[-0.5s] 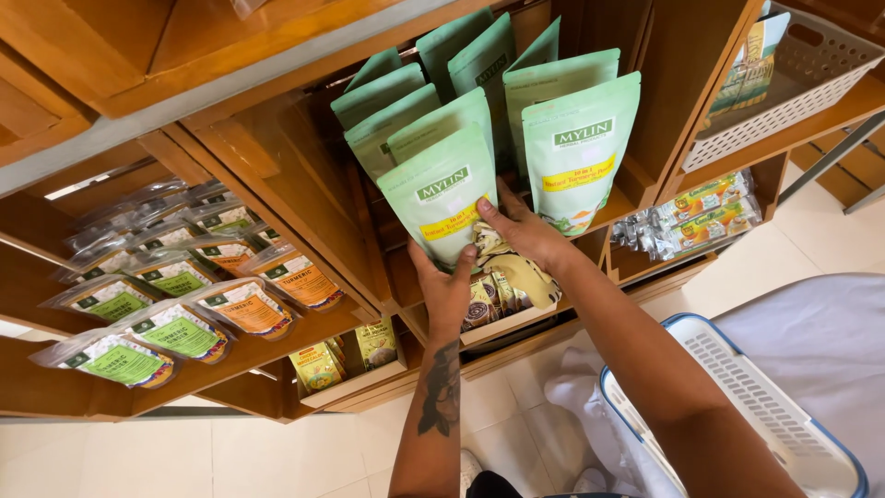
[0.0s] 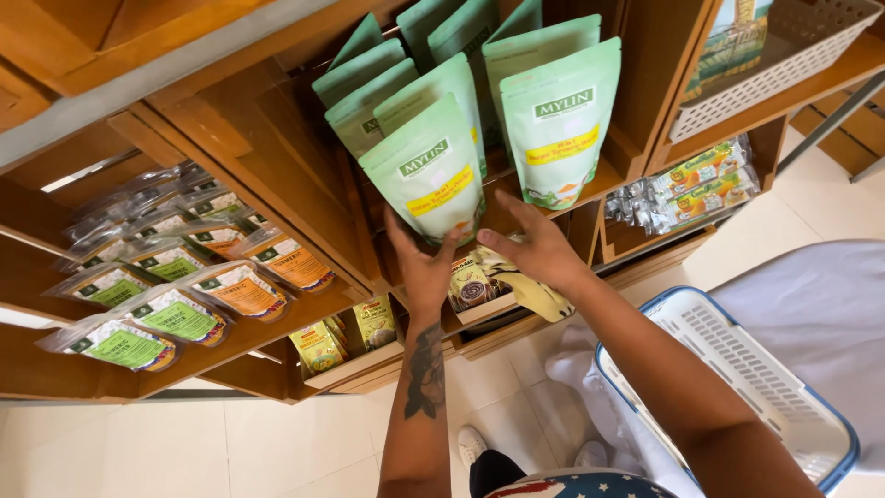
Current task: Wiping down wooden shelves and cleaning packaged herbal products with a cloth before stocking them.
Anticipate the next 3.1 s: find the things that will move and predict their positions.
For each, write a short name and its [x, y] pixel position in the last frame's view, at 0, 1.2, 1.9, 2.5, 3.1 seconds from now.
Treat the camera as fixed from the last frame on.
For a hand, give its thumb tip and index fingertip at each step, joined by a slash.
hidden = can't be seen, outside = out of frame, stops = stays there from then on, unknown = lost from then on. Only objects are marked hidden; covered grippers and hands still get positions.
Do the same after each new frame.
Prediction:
yellow patterned cloth: [530, 288] [572, 282] [606, 329] [575, 212] [457, 272]
left hand: [461, 226]/[389, 204] [453, 256]/[406, 240] [618, 303]/[600, 296] [551, 250]/[524, 231] [458, 305]/[442, 291]
right hand: [477, 238]/[498, 196] [546, 224]/[582, 204] [621, 299]/[621, 282] [579, 234]/[592, 200] [460, 296]/[459, 268]

